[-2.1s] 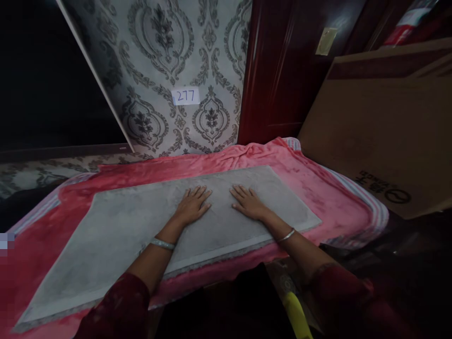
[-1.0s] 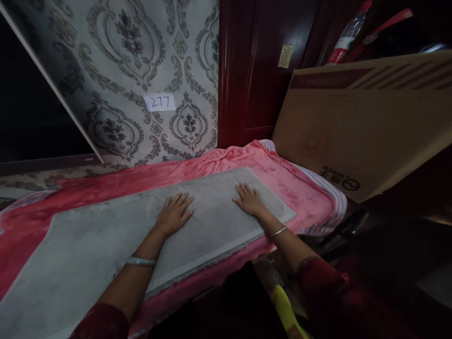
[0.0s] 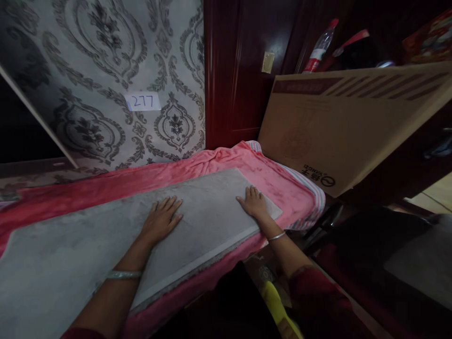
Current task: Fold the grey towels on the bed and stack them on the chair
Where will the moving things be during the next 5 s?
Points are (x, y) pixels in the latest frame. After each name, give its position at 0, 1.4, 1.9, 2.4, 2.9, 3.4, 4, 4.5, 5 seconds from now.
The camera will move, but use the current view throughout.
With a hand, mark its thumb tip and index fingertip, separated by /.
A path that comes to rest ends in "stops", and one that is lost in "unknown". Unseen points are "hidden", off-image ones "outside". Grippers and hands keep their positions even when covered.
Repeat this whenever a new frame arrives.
grey towel: (141, 243) hidden (186, 236) (206, 224) (205, 224) (204, 224) (204, 224) (207, 221) (209, 221)

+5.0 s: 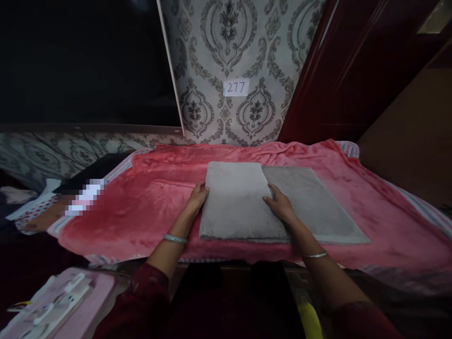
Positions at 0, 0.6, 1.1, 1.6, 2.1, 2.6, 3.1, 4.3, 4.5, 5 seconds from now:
left hand: (210, 188)/(208, 183) (217, 192)/(204, 177) (215, 185)/(210, 171) (241, 190)/(246, 183) (252, 178)/(256, 170) (253, 178)/(257, 169) (236, 179)/(241, 176) (246, 245)/(263, 232) (245, 244)/(262, 233) (232, 245)/(246, 227)
right hand: (264, 197)/(267, 184) (269, 207)/(271, 189) (258, 203)/(256, 189) (233, 216)/(228, 198) (234, 216)/(229, 198) (240, 240)/(232, 217) (225, 223)/(214, 207) (236, 183)/(231, 173) (239, 171)/(237, 164) (221, 196)/(211, 187)

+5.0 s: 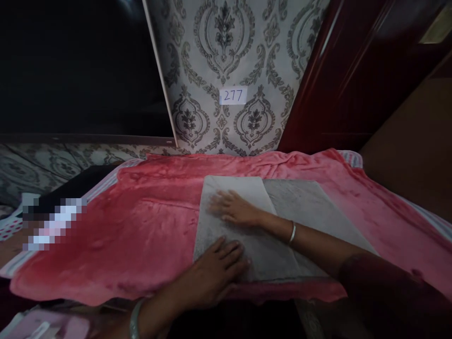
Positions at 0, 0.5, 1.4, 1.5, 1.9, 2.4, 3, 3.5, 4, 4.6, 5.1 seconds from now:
grey towel: (272, 226) (272, 226) (261, 218) (262, 220) (267, 223) (264, 225) (249, 226) (243, 227) (243, 225) stops
left hand: (236, 288)/(252, 264) (225, 281)/(248, 264) (228, 270)/(248, 260) (230, 271)/(247, 258) (265, 228)/(271, 210) (269, 218)/(269, 209) (239, 188)/(239, 189) unknown
right hand: (220, 219)/(209, 208) (207, 190)/(203, 181) (343, 215)/(347, 206) (347, 218)/(347, 211) (343, 224)/(335, 217) (312, 192)/(301, 189) (232, 246)/(231, 218) (224, 253)/(213, 234) (216, 260)/(211, 255) (253, 230)/(244, 212) (231, 256)/(220, 230)

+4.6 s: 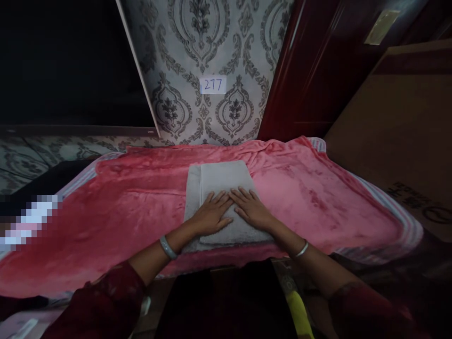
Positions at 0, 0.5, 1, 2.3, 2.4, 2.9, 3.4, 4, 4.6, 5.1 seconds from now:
left hand: (233, 221)/(236, 201) (222, 200)/(230, 197) (232, 181)/(233, 171) (242, 171)/(244, 163) (240, 172)/(241, 163) (220, 189)/(222, 176) (216, 171)/(213, 163) (221, 206)/(227, 193) (186, 206)/(185, 196) (202, 217)/(200, 199)
right hand: (235, 209)/(227, 195) (216, 231)/(206, 211) (215, 230)/(206, 211) (226, 232)/(216, 213) (227, 233)/(217, 213) (209, 234)/(197, 218) (208, 232)/(197, 217) (203, 249)/(195, 229) (229, 250)/(219, 224) (226, 239)/(218, 211)

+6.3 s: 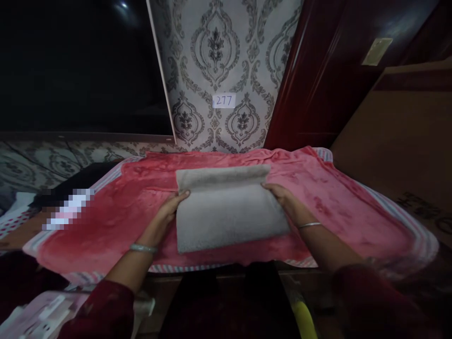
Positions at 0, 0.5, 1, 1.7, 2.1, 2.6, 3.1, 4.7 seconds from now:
left hand: (192, 194)/(190, 195) (193, 189)/(191, 191) (189, 191)/(189, 194) (209, 200)/(204, 185) unknown

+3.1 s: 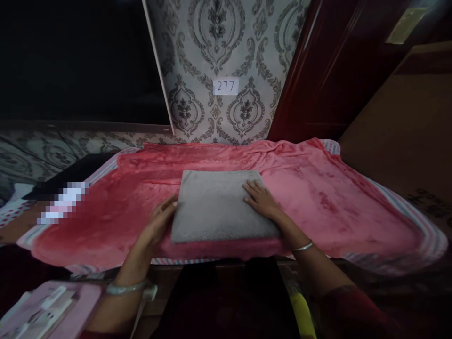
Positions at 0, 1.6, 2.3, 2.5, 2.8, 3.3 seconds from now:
grey towel: (223, 204) hidden (253, 241) (270, 270) (294, 268) (223, 199)
right hand: (244, 198)/(241, 186) (242, 235)/(221, 235) (296, 263)/(283, 256) (332, 288)/(311, 284) (359, 268)/(331, 258) (279, 182)/(266, 187)

